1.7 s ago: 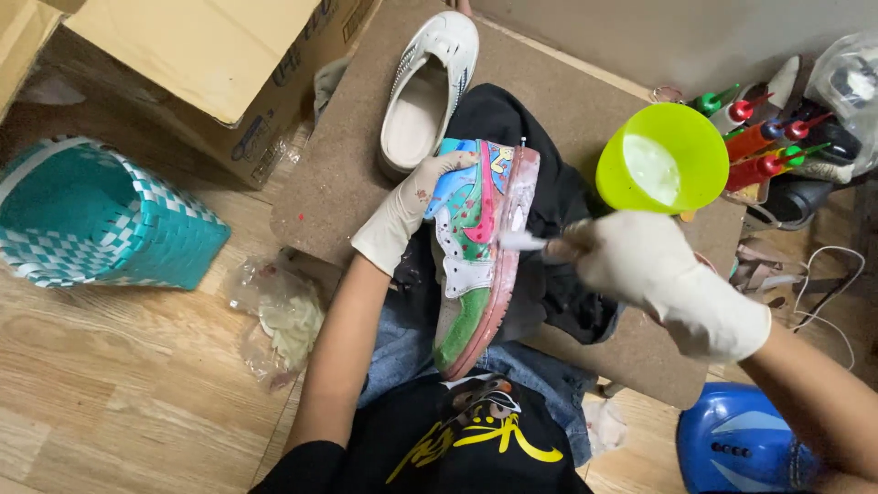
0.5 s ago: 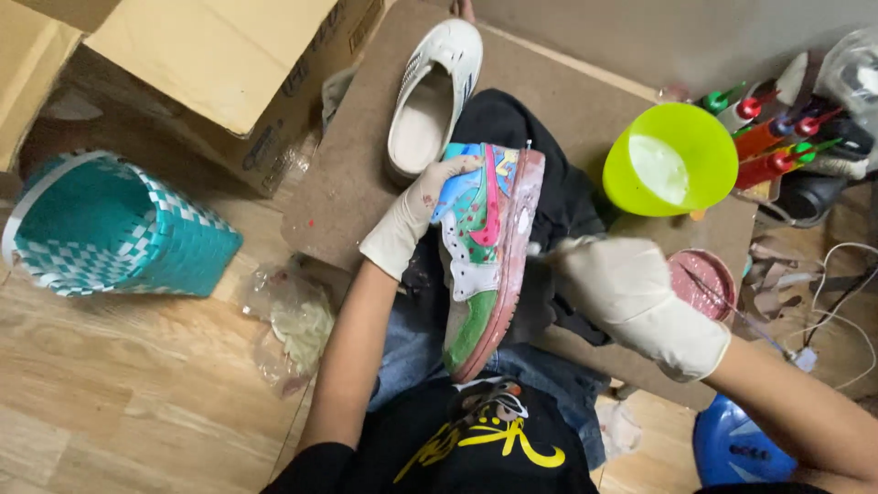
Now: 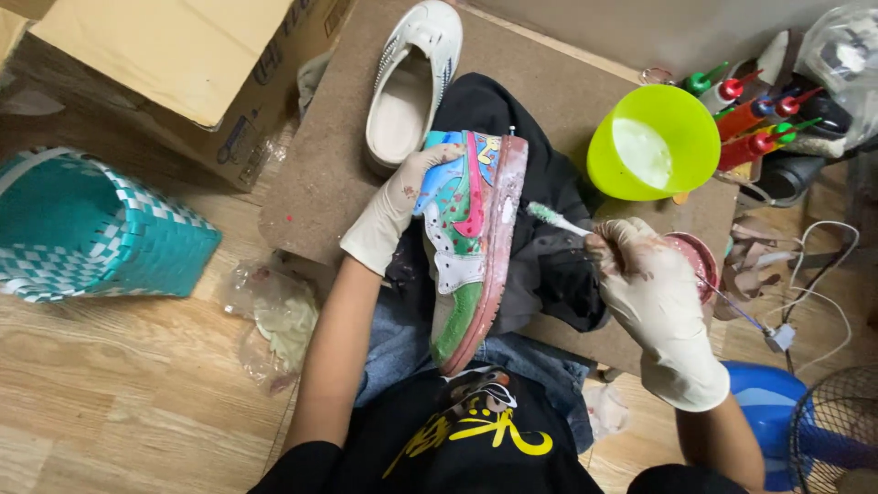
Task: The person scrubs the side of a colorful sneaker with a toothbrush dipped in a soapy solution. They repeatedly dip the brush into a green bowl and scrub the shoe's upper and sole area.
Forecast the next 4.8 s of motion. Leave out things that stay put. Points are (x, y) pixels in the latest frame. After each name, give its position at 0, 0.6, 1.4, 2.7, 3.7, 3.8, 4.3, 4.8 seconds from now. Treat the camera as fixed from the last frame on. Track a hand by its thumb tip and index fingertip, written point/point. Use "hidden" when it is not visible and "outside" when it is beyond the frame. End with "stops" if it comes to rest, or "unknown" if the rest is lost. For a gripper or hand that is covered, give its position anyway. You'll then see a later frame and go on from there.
white toothbrush: (573, 228) (559, 244) (563, 268) (529, 248) (532, 260) (551, 222) (552, 247) (545, 201)
right hand: (591, 243)/(598, 238) (570, 258)/(568, 278) (574, 283)/(565, 298) (553, 224)/(555, 223) (548, 236)/(558, 238) (545, 248)/(552, 242) (556, 240)/(572, 237) (554, 244)/(551, 239)

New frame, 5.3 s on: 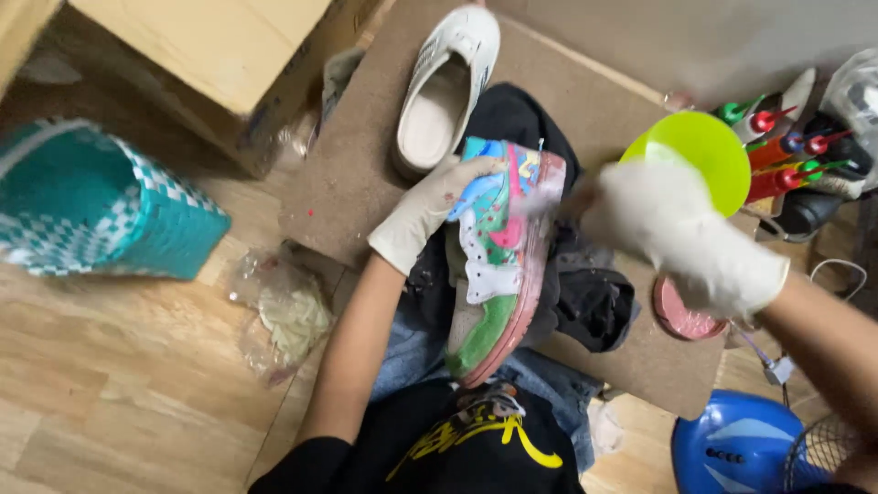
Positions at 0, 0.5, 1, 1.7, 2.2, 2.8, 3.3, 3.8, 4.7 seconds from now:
colorful painted sneaker: (503, 257) (497, 258) (498, 259) (497, 257) (501, 255) (503, 254) (502, 253) (490, 262) (471, 261)
white toothbrush: (560, 203) (545, 240) (553, 254) (540, 174) (550, 191) (560, 153) (567, 214) (549, 263) (670, 181)
left hand: (494, 166)/(503, 174) (494, 165)/(508, 175) (495, 162)/(507, 173) (491, 166)/(502, 178) (481, 161)/(500, 168) (474, 154)/(482, 145) (469, 149)/(479, 122) (464, 142)/(481, 134) (459, 146)/(471, 154)
right hand: (562, 249)/(554, 242) (566, 253)/(560, 248) (603, 227)/(592, 222) (534, 226)/(540, 227) (540, 227)/(539, 219) (557, 210)/(551, 202) (563, 251)/(560, 246) (551, 277)/(563, 286) (680, 186)/(690, 193)

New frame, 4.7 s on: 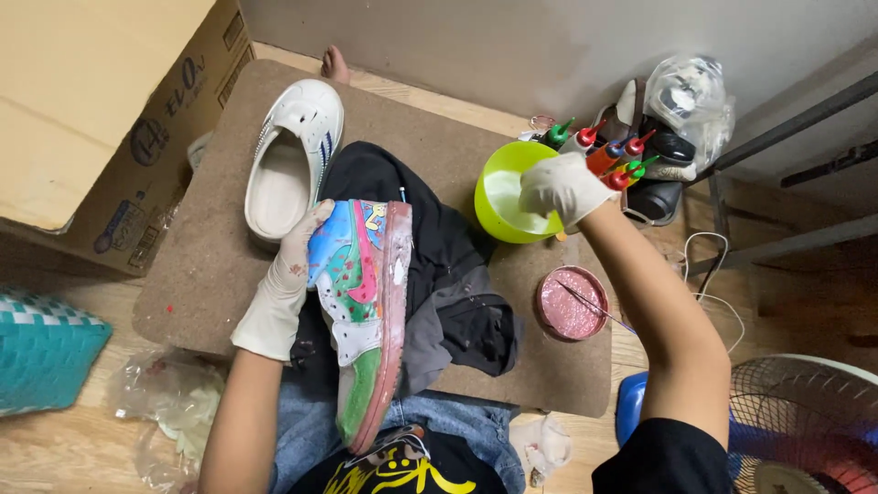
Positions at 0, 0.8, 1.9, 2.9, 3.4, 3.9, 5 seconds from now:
colorful painted sneaker: (364, 313) (363, 304) (366, 302) (374, 311) (373, 311) (372, 308) (381, 307)
white toothbrush: (528, 196) (562, 219) (556, 228) (427, 312) (416, 303) (415, 316) (449, 278)
left hand: (324, 205)/(338, 210) (323, 201)/(343, 206) (319, 211)/(335, 208) (323, 218)/(343, 215) (325, 215)/(346, 214) (325, 216)/(343, 215) (338, 220)/(356, 224)
right hand: (536, 200)/(548, 204) (586, 229)/(598, 220) (566, 239)/(590, 246) (442, 282)/(456, 278) (440, 273)/(461, 266) (436, 284)/(449, 272) (447, 311)/(468, 310)

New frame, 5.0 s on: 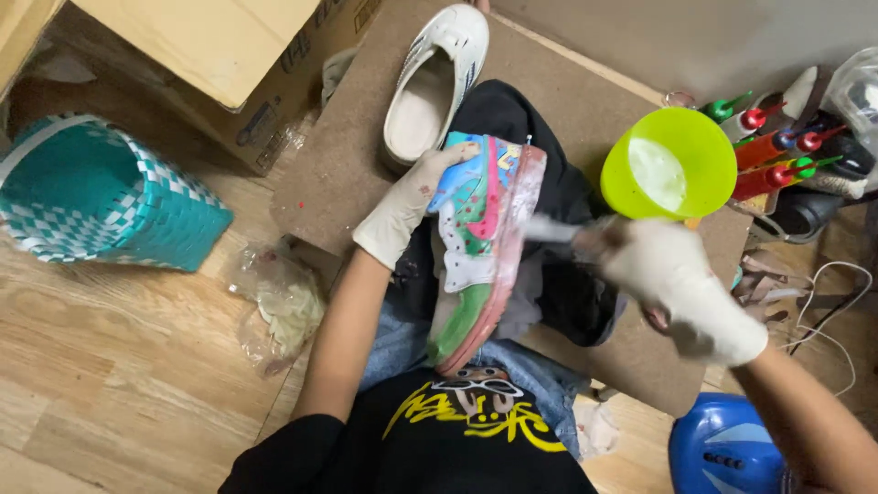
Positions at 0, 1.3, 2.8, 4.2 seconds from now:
colorful painted sneaker: (484, 247) (485, 248) (455, 192) (599, 105)
white toothbrush: (565, 233) (574, 233) (524, 221) hidden
left hand: (464, 151)/(479, 159) (469, 155)/(487, 164) (399, 107)/(430, 102) (404, 137)/(428, 122)
right hand: (558, 265)/(575, 270) (570, 275)/(585, 267) (555, 208)/(569, 195) (662, 35)/(650, 73)

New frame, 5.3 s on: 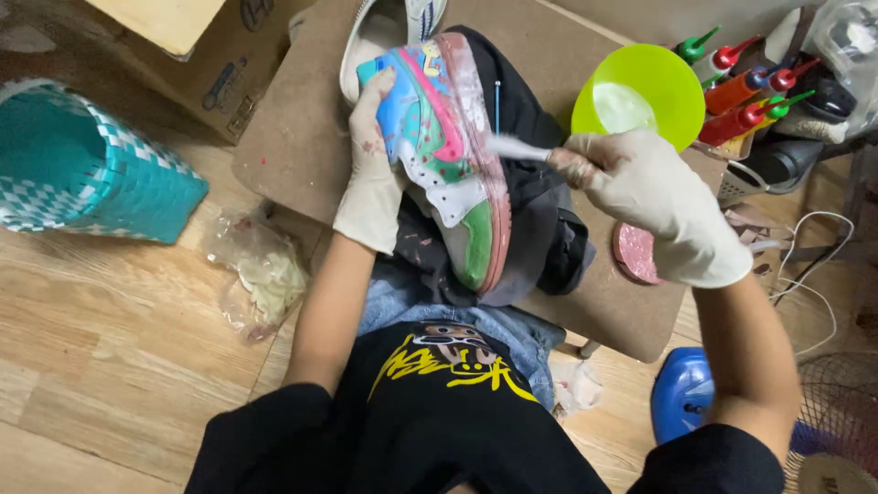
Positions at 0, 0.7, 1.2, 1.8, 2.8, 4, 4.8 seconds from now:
colorful painted sneaker: (446, 158) (422, 168) (425, 171) (415, 166) (416, 174) (416, 170) (413, 154)
white toothbrush: (535, 154) (500, 197) (499, 171) (499, 165) (471, 116) (472, 143) (473, 180)
left hand: (381, 77)/(404, 67) (375, 108)/(392, 113) (378, 113)/(398, 108) (361, 102)/(374, 90) (359, 96)/(369, 104) (350, 101)/(365, 112) (352, 97)/(362, 109)
right hand: (562, 154)/(567, 153) (506, 160)/(521, 161) (509, 165)/(545, 173) (504, 170)/(509, 160) (484, 146)/(510, 148) (494, 173)/(495, 166) (489, 152)/(500, 157)

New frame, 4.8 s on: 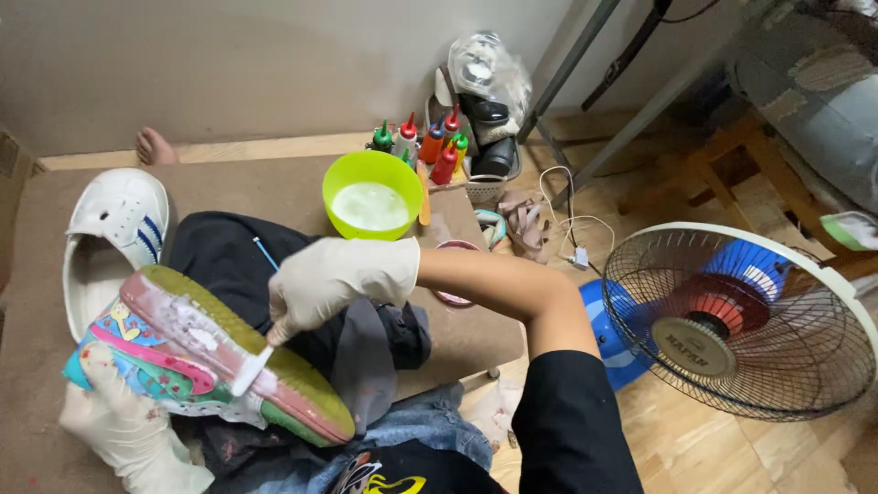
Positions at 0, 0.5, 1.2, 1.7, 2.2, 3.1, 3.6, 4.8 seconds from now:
colorful painted sneaker: (206, 357) (182, 376) (212, 369) (219, 377) (219, 365) (315, 343) (290, 353) (290, 359)
white toothbrush: (263, 355) (238, 370) (242, 350) (229, 295) (232, 317) (339, 310) (340, 320) (330, 349)
left hand: (91, 363)/(118, 357) (61, 382)/(99, 379) (88, 364)/(121, 356) (92, 364)/(120, 352) (94, 358)/(120, 344) (254, 262)/(266, 280) (240, 284)/(236, 268) (213, 284)/(240, 279)
right hand: (257, 328)/(278, 315) (235, 330)/(258, 313) (251, 341)/(267, 321) (252, 328)/(283, 303) (256, 353)/(276, 331) (359, 293)/(367, 290) (357, 301)/(374, 305) (343, 312)/(345, 314)

